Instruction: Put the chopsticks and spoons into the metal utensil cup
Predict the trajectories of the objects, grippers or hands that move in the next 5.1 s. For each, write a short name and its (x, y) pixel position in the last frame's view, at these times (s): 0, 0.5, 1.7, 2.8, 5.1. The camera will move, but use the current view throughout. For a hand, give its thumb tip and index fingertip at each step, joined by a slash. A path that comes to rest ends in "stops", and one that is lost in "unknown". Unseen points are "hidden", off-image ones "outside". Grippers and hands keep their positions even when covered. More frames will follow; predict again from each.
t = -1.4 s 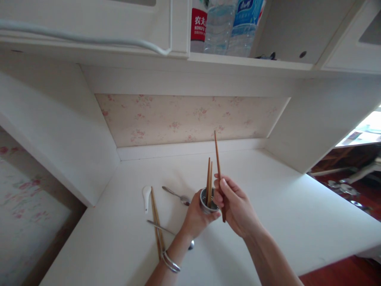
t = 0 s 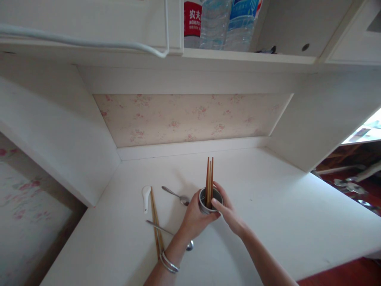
light wooden chopstick: (155, 224) (155, 224) (160, 205) (213, 169) (204, 183)
light wooden chopstick: (158, 222) (158, 222) (158, 222) hidden (160, 204)
left hand: (220, 214)/(211, 191) (211, 219)/(199, 189) (161, 185)/(157, 191) (203, 158)/(202, 159) (220, 219)/(207, 193)
right hand: (213, 198)/(213, 181) (212, 209)/(210, 191) (213, 207)/(212, 190) (213, 208)/(211, 190) (160, 199)/(158, 198)

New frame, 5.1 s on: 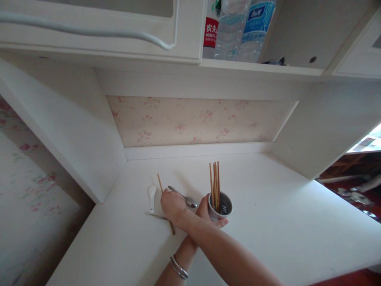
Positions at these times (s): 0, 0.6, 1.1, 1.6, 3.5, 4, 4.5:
light wooden chopstick: (166, 204) (169, 179) (241, 168) (222, 185) hidden hidden hidden
short metal spoon: (184, 198) (184, 198) (184, 198) (184, 198) (207, 175) (212, 185) (217, 192)
left hand: (226, 221)/(212, 195) (227, 225)/(214, 196) (230, 225)/(220, 196) (232, 223)/(221, 193) (210, 178)/(204, 178) (217, 192)/(215, 194) (219, 198)/(214, 192)
right hand: (166, 199)/(165, 198) (169, 180)/(167, 182) (243, 167)/(241, 165) (224, 188)/(221, 190) (224, 217)/(223, 193) unknown

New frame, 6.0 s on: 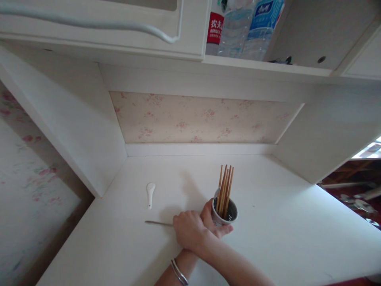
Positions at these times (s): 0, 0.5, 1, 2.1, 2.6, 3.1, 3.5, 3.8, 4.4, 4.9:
long metal spoon: (168, 225) (157, 229) (222, 184) (238, 200) (241, 201) (241, 202) (242, 201) stops
white ceramic spoon: (151, 193) (151, 193) (151, 193) (151, 193) (151, 193) (153, 187) (149, 185) (164, 181) (225, 194) (231, 213)
right hand: (181, 229)/(180, 229) (170, 215)/(168, 216) (226, 181)/(220, 176) (233, 200)/(256, 192) (221, 217)/(227, 198) stops

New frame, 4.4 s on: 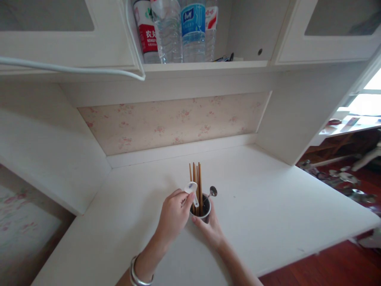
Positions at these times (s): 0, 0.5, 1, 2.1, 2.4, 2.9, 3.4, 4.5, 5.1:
metal utensil cup: (201, 209) (201, 211) (200, 208) (239, 165) stops
bunch of wooden chopsticks: (198, 188) (196, 184) (199, 185) (246, 148) stops
short metal spoon: (188, 194) (188, 195) (190, 191) (237, 151) stops
long metal spoon: (210, 195) (210, 195) (212, 195) (253, 158) stops
white ceramic spoon: (192, 191) (201, 209) (202, 207) (244, 160) stops
left hand: (192, 193)/(191, 205) (194, 202)/(196, 204) (179, 206)/(180, 214) (180, 203)/(173, 213) (178, 200)/(171, 211) (175, 201)/(169, 215) (176, 205)/(172, 216) (175, 203)/(172, 217) (175, 214)/(177, 223)
right hand: (194, 217)/(201, 194) (192, 217)/(199, 195) (194, 216)/(203, 194) (233, 168)/(249, 163) (194, 191)/(196, 184) (167, 212)/(163, 203) (171, 215)/(163, 205) (169, 214)/(166, 210) (172, 222)/(165, 218)

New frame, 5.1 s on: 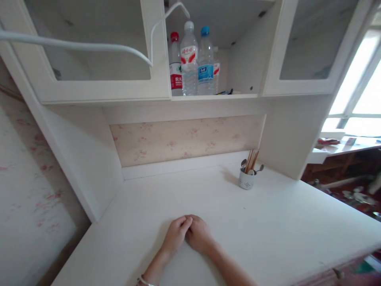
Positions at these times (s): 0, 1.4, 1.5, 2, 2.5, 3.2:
metal utensil cup: (246, 179) (246, 179) (246, 179) (249, 179) (237, 179) (181, 234)
bunch of wooden chopsticks: (251, 161) (251, 161) (251, 161) (252, 162) (239, 163) (159, 205)
short metal spoon: (243, 164) (243, 164) (243, 164) (245, 165) (233, 165) hidden
long metal spoon: (259, 170) (259, 170) (259, 170) (260, 171) (248, 170) hidden
white ceramic spoon: (251, 172) (251, 172) (251, 172) (252, 173) (240, 174) hidden
left hand: (192, 217)/(194, 228) (194, 222)/(188, 234) (195, 223)/(189, 235) (199, 224)/(193, 235) (189, 209)/(188, 213) (162, 202)/(172, 204)
right hand: (188, 228)/(181, 225) (212, 192)/(211, 192) (225, 186)/(227, 186) (241, 181)/(263, 177) (231, 181)/(239, 178) (182, 215)/(170, 228)

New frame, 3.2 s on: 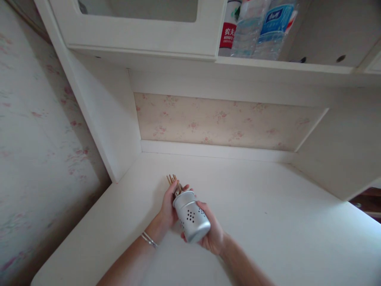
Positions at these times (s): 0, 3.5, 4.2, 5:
metal utensil cup: (192, 217) (182, 151) (183, 154) (183, 154)
bunch of wooden chopsticks: (174, 184) (149, 164) stops
left hand: (178, 181)/(187, 186) (172, 185)/(171, 188) (192, 198)/(193, 200) (196, 207)/(198, 208)
right hand: (198, 201)/(183, 209) (181, 161)/(191, 152) (194, 203)/(191, 204) (194, 214)/(189, 210)

